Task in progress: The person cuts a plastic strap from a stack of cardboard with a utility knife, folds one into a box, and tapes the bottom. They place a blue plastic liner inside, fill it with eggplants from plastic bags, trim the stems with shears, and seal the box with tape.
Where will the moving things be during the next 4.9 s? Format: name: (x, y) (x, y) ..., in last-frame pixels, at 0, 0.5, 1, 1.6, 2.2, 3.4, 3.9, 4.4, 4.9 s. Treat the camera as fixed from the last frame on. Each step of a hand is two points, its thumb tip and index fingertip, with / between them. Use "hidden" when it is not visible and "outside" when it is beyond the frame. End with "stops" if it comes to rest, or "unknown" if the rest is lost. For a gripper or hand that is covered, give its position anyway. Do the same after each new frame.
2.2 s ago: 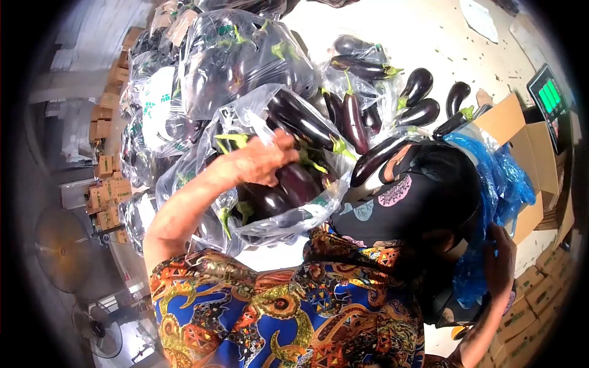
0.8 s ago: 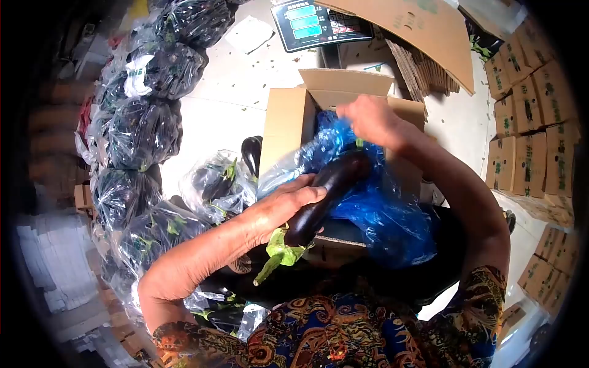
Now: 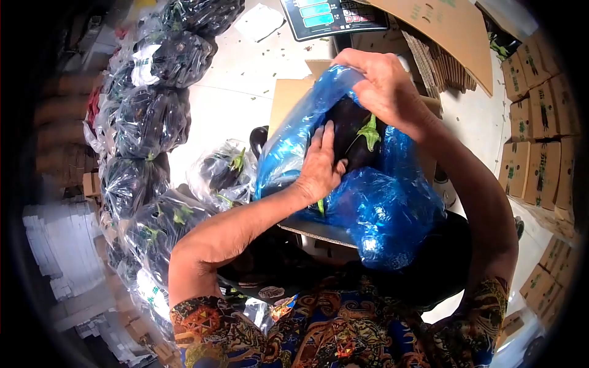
blue plastic liner bag: (359, 179) (360, 167) (354, 167) (350, 170) (360, 160) (354, 163) (349, 176) (361, 159) (352, 162)
left hand: (340, 160)/(328, 121) (326, 151)/(323, 148) (332, 167)/(337, 131) (327, 172)/(327, 165) (325, 171)/(331, 150) (318, 200)/(329, 171) (341, 181)/(347, 180) (346, 89)/(348, 90) (324, 169)/(333, 144)
right hand: (353, 83)/(338, 68) (352, 192)/(352, 176) (346, 210)/(348, 208) (360, 185)/(354, 184) (408, 133)/(406, 118) (355, 142)/(354, 104) (335, 165)/(324, 157) (403, 166)/(389, 140) (339, 120)/(346, 122)

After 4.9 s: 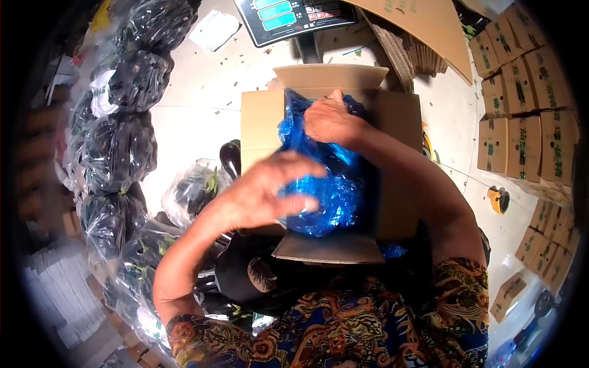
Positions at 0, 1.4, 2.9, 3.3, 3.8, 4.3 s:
blue plastic liner bag: (331, 170) (332, 155) (312, 161) (311, 183) (334, 189) (334, 189)
left hand: (309, 195)/(315, 166) (315, 82)/(325, 65) (328, 76)/(332, 72) (322, 102)/(327, 95) (340, 161)/(337, 120) (334, 194)/(342, 127)
right hand: (313, 129)/(320, 130) (300, 160)/(305, 158) (300, 166)/(310, 153) (311, 155)/(311, 143) (358, 229)/(361, 211) (405, 170)/(415, 158)

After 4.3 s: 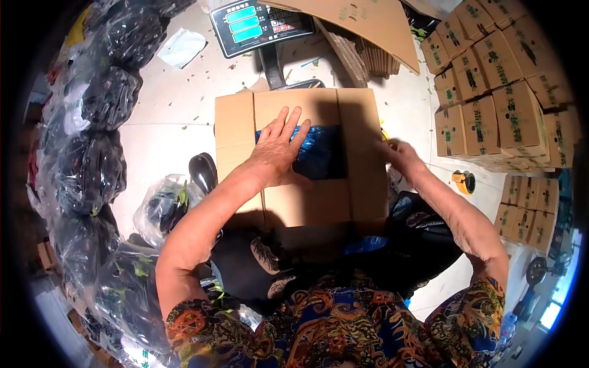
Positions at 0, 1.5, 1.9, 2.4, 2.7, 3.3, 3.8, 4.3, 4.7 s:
yellow tape dispenser: (384, 136) (384, 136) (384, 136) (384, 140) (370, 144) (365, 118) (306, 139) (285, 143) (299, 146)
left hand: (304, 183)/(306, 121) (300, 121)/(290, 93) (310, 115)/(296, 84) (306, 103)/(295, 85) (302, 102)/(291, 88) (302, 103)/(288, 90) (275, 125)/(284, 138) (214, 147)/(219, 156) (233, 152)/(236, 165)
right hand: (368, 155)/(375, 145) (311, 100)/(306, 87) (310, 98)/(304, 87) (387, 144)/(395, 133) (375, 154)/(381, 149) (366, 157)/(367, 113) (325, 167)/(328, 124) (322, 160)/(318, 132) (329, 161)/(323, 130)

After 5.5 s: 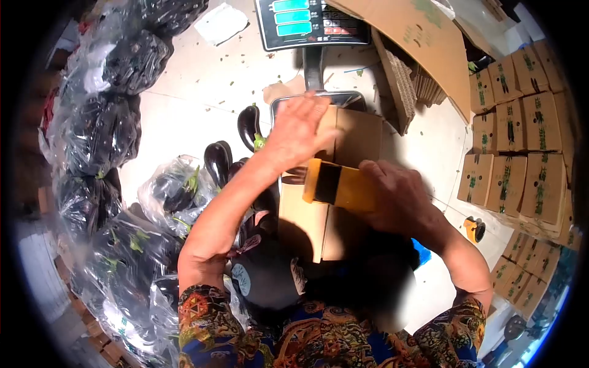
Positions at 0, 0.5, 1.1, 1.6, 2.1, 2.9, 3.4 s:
cardboard box with green print: (329, 179) (332, 183) (334, 182) (336, 182) (305, 171) (307, 165) (342, 187)
yellow tape dispenser: (339, 185) (356, 190) (398, 198) (396, 200) (296, 159) (374, 190) (403, 208)
left hand: (329, 127)/(319, 96) (348, 121)/(337, 112) (312, 114)/(308, 102) (288, 142)/(310, 149) (272, 130)/(270, 122) (267, 129)/(275, 136) (296, 147)/(312, 153)
right hand: (360, 205)/(364, 172) (377, 208)/(383, 181) (404, 210)/(408, 187) (401, 215)/(411, 190) (316, 182)/(320, 154) (380, 202)/(386, 179) (402, 218)/(413, 197)

